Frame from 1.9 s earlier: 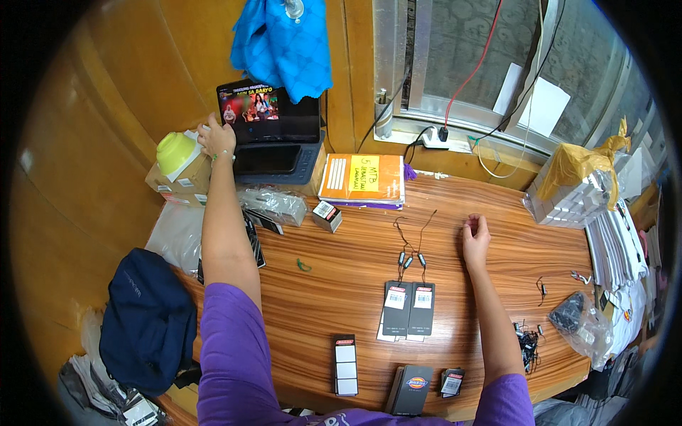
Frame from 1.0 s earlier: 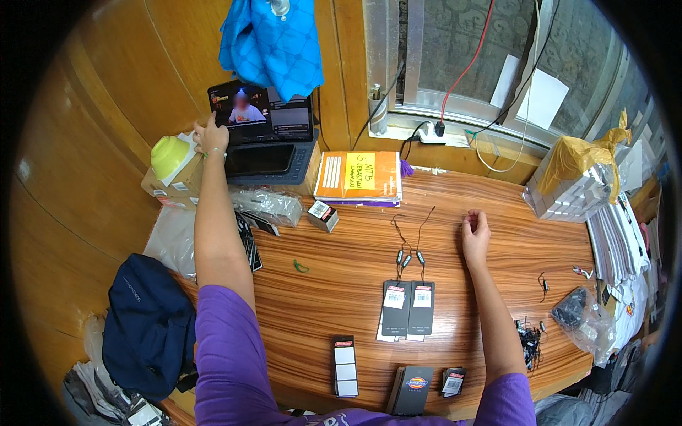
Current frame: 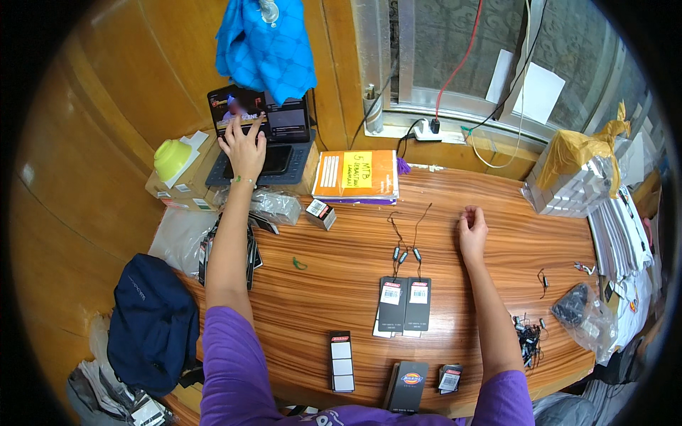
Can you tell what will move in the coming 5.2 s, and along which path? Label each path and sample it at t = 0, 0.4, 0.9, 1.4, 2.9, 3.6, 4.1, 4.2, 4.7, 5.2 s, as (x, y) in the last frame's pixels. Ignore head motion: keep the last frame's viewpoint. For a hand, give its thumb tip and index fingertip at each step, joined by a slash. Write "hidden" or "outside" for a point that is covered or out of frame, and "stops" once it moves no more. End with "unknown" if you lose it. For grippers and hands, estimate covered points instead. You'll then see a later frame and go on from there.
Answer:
left hand: (262, 133)/(262, 117) (266, 135)/(264, 120) (266, 135)/(264, 121) (265, 135)/(264, 121) (230, 136)/(220, 126) (219, 154)/(219, 144) (221, 153)/(220, 143) (221, 153)/(220, 143) (219, 152)/(215, 140) (215, 112)/(210, 92)

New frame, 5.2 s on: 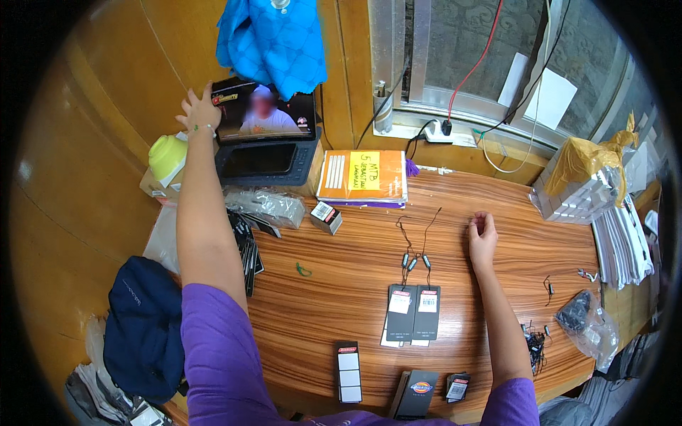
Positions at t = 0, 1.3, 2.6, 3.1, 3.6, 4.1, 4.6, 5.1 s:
dark gray Dickies hang tag: (418, 395) (418, 395) (418, 395) (414, 392) (439, 416) (451, 409) (490, 404) (529, 385)
small barcode tag with red stripe: (457, 388) (457, 388) (457, 388) (462, 383) (448, 412) (454, 401) (496, 403) (534, 387)
black string with plastic seal: hidden hidden hidden hidden hidden hidden (553, 334) (548, 355)
left hand: (213, 107)/(208, 85) (209, 103)/(201, 82) (412, 397)/(418, 361) (408, 388)/(412, 356) (426, 407)/(433, 384) (438, 393)/(444, 373) (483, 393)/(491, 388) (528, 380)/(527, 378)
right hand: (474, 224)/(476, 216) (470, 221)/(473, 216) (456, 387)/(461, 367) (458, 379)/(463, 364) (440, 407)/(457, 387) (511, 344)/(517, 342) (556, 334)/(557, 331) (545, 357)/(553, 347)

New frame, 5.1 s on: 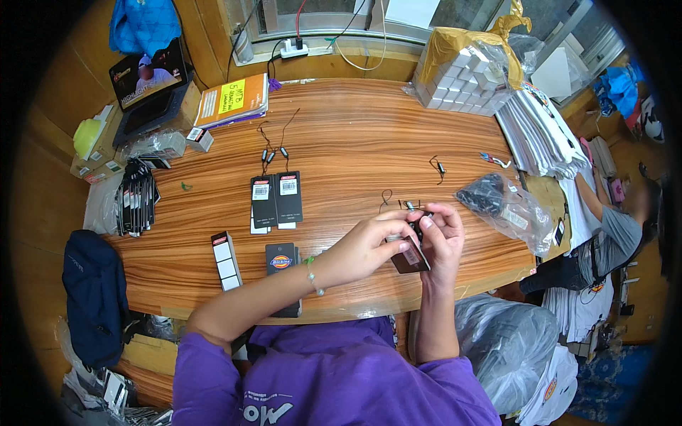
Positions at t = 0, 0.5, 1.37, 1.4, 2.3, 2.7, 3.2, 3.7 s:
dark gray Dickies hang tag: (409, 252) (402, 258) (347, 195) (347, 195) hidden hidden hidden (391, 243)
small barcode tag with red stripe: (410, 250) (410, 253) (345, 187) (345, 188) hidden hidden hidden hidden
black string with plastic seal: (426, 216) (480, 177) (371, 187) (366, 186) (374, 185) (398, 202) (393, 213) (421, 215)
left hand: (408, 247)/(411, 248) (413, 244)/(412, 243) (338, 181)/(343, 171) (338, 181)/(343, 171) (356, 204)/(363, 187) (371, 223)/(385, 201) (370, 240)/(387, 225) (223, 255)/(210, 224)
right hand: (422, 219)/(430, 207) (483, 184)/(486, 177) (370, 192)/(372, 195) (368, 193)/(371, 196) (372, 192)/(376, 193) (388, 208)/(395, 197) (425, 198)/(422, 199) (452, 209)/(446, 200)

